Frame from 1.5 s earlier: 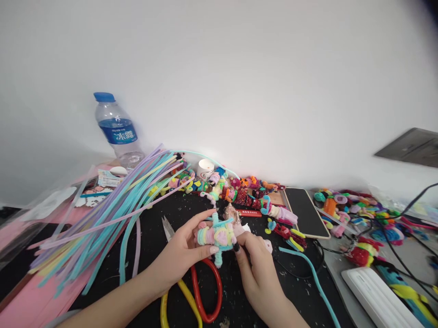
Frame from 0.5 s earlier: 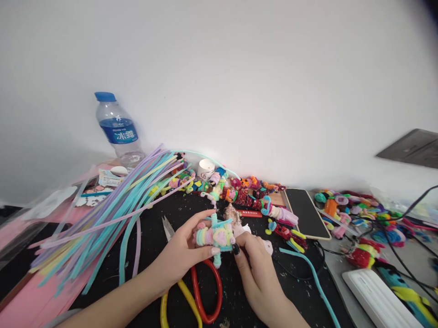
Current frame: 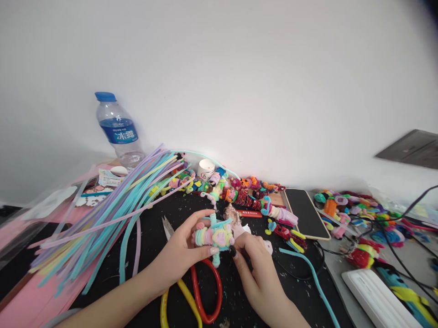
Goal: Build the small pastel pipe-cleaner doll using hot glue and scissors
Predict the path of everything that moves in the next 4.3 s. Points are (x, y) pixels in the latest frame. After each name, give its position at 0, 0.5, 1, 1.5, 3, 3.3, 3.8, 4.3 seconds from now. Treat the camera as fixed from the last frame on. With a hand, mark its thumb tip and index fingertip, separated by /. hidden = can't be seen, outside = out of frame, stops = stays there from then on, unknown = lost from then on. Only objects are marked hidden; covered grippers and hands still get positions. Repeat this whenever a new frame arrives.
pastel pipe-cleaner doll: (215, 237) (217, 239) (217, 239) (212, 243) (208, 238) (198, 223) (186, 210) (164, 191)
red and yellow handled scissors: (188, 281) (188, 281) (188, 281) (188, 281) (188, 281) (188, 281) (182, 274) (214, 275)
left hand: (220, 249)/(215, 212) (219, 253)/(216, 214) (219, 257)/(218, 214) (218, 261)/(218, 215) (210, 249)/(215, 227) (203, 231)/(203, 213) (193, 215)/(189, 200) (174, 193)/(161, 178)
right hand: (238, 251)/(236, 260) (239, 251)/(237, 259) (240, 254)/(235, 259) (236, 254)/(227, 258) (243, 250)/(238, 249) (274, 234)/(268, 220) (194, 302)/(190, 270) (246, 297)/(239, 296)

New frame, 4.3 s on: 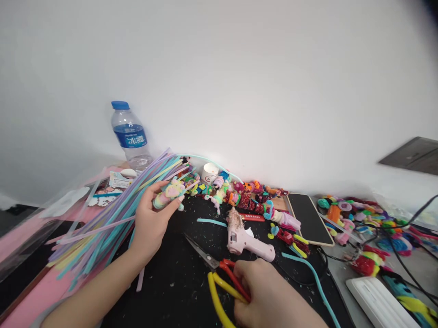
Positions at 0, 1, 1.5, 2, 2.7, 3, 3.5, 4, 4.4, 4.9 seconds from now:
pastel pipe-cleaner doll: (170, 193) (202, 236) (202, 237) (201, 237) (177, 201) (188, 211) (213, 254) (225, 229) (229, 205) (238, 205)
red and yellow handled scissors: (218, 275) (241, 264) (242, 266) (239, 269) (224, 272) (212, 277) (219, 281) stops
left hand: (180, 195)/(169, 181) (203, 241)/(206, 227) (203, 242)/(208, 228) (204, 243)/(207, 229) (187, 203)/(178, 189) (191, 217)/(192, 203) (212, 266)/(226, 248) (220, 245)/(223, 214) (225, 212)/(228, 192) (230, 213)/(238, 201)
right hand: (248, 299)/(242, 298) (240, 272)/(246, 267) (234, 276)/(247, 275) (231, 277)/(244, 281) (228, 281)/(233, 280) (229, 292)/(223, 267) (233, 266)/(228, 248) (239, 243)/(240, 231) (238, 217)/(241, 204) (248, 218)/(251, 208)

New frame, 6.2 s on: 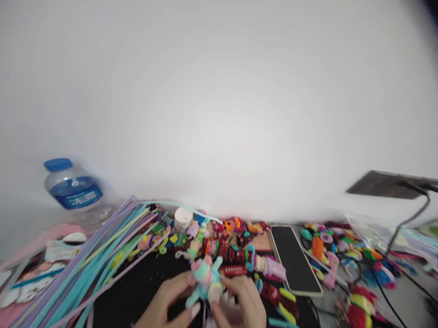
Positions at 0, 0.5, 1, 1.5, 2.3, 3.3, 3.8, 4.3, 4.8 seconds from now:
pastel pipe-cleaner doll: (206, 281) (205, 276) (204, 274) (204, 275) (204, 276) (202, 276) stops
left hand: (192, 301)/(200, 270) (199, 300)/(205, 266) (197, 291)/(204, 261) (199, 298)/(207, 265) (200, 298)/(205, 266) (193, 292)/(201, 259) (191, 289)/(201, 273) (193, 288)/(202, 282) (191, 284)/(201, 281)
right hand: (216, 294)/(220, 277) (215, 300)/(221, 288) (209, 304)/(215, 283) (214, 300)/(217, 286) (215, 301)/(216, 287) (212, 305)/(214, 288) (222, 308)/(209, 288) (221, 308)/(209, 287) (217, 311)/(206, 287)

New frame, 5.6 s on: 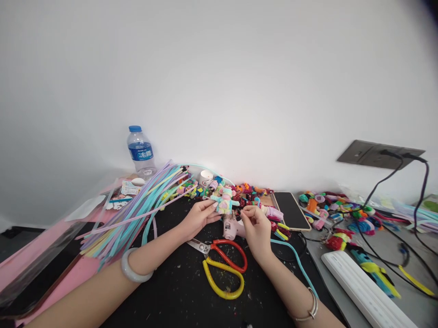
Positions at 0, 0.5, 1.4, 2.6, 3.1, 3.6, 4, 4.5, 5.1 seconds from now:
pastel pipe-cleaner doll: (224, 202) (230, 212) (226, 217) (222, 208) (216, 200) (217, 200) (218, 200) (220, 204) (221, 204)
long teal pipe cleaner: (299, 261) (299, 261) (299, 261) (299, 261) (299, 263) (291, 264) (289, 247) (229, 188) (237, 181)
left hand: (217, 205)/(223, 204) (224, 212)/(230, 212) (221, 211)/(218, 222) (224, 214)/(221, 204) (219, 205)/(216, 195) stops
right hand: (244, 211)/(244, 219) (241, 214)/(237, 218) (235, 219)/(230, 222) (242, 212)/(238, 213) (297, 249)/(297, 252) (292, 254)/(292, 254) (285, 230)/(284, 231) (235, 190)/(233, 195) (237, 188)/(235, 191)

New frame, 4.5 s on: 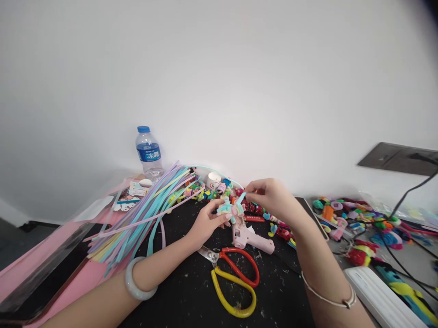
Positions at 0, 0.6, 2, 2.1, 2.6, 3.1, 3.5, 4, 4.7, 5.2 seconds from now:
pastel pipe-cleaner doll: (230, 210) (231, 210) (231, 209) (230, 209) (231, 208) (231, 208) (232, 208) (231, 206) (220, 205) (213, 201)
long teal pipe cleaner: (243, 196) (251, 187) (257, 206) (257, 206) (261, 214) (259, 211) (257, 204) (256, 195) (253, 224) (253, 224)
left hand: (231, 215)/(227, 203) (230, 214)/(227, 203) (229, 210)/(219, 204) (228, 210)/(220, 204) (224, 206)/(220, 205) (224, 206)/(220, 207) (225, 207)/(221, 207) (223, 204)/(223, 199) (217, 212)/(214, 200) (211, 208)/(208, 197)
right hand: (248, 197)/(245, 202) (249, 193)/(246, 197) (234, 195)/(237, 199) (234, 196)/(238, 200) (236, 196)/(238, 200) (238, 195)/(238, 200) (241, 196)/(242, 202) (265, 190)/(264, 195) (254, 242)/(247, 232) (254, 235)/(248, 229)

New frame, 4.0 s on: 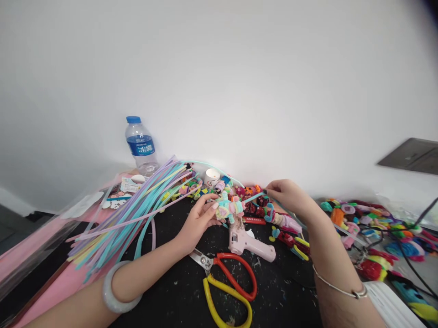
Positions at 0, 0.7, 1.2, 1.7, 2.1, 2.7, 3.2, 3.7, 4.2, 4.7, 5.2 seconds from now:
pastel pipe-cleaner doll: (228, 208) (215, 206) (208, 201) (213, 210) (219, 219) (218, 219) (220, 223) (218, 221) stops
long teal pipe cleaner: (257, 196) (252, 229) (252, 229) (252, 229) (252, 229) (252, 229) (252, 229) hidden hidden hidden hidden
pale pink hot glue gun: (248, 242) (243, 237) (250, 237) (261, 230) (306, 224) (263, 243) (255, 245) (254, 244) (257, 242) stops
left hand: (218, 205)/(219, 199) (211, 214)/(209, 200) (205, 209)/(202, 197) (206, 211)/(210, 202) (213, 218)/(216, 210) (215, 226)/(215, 213) (214, 231)/(217, 217) (214, 230)/(216, 216) (214, 228)/(214, 214) stops
right hand: (268, 191)/(266, 195) (252, 247)/(245, 236) (253, 240)/(246, 232) (256, 235)/(252, 227) (289, 222)/(287, 229) (251, 249)/(248, 240) (243, 254)/(237, 247) (243, 251)/(238, 241) (246, 249)/(239, 240) (247, 246)/(240, 237) (247, 246)/(240, 236)

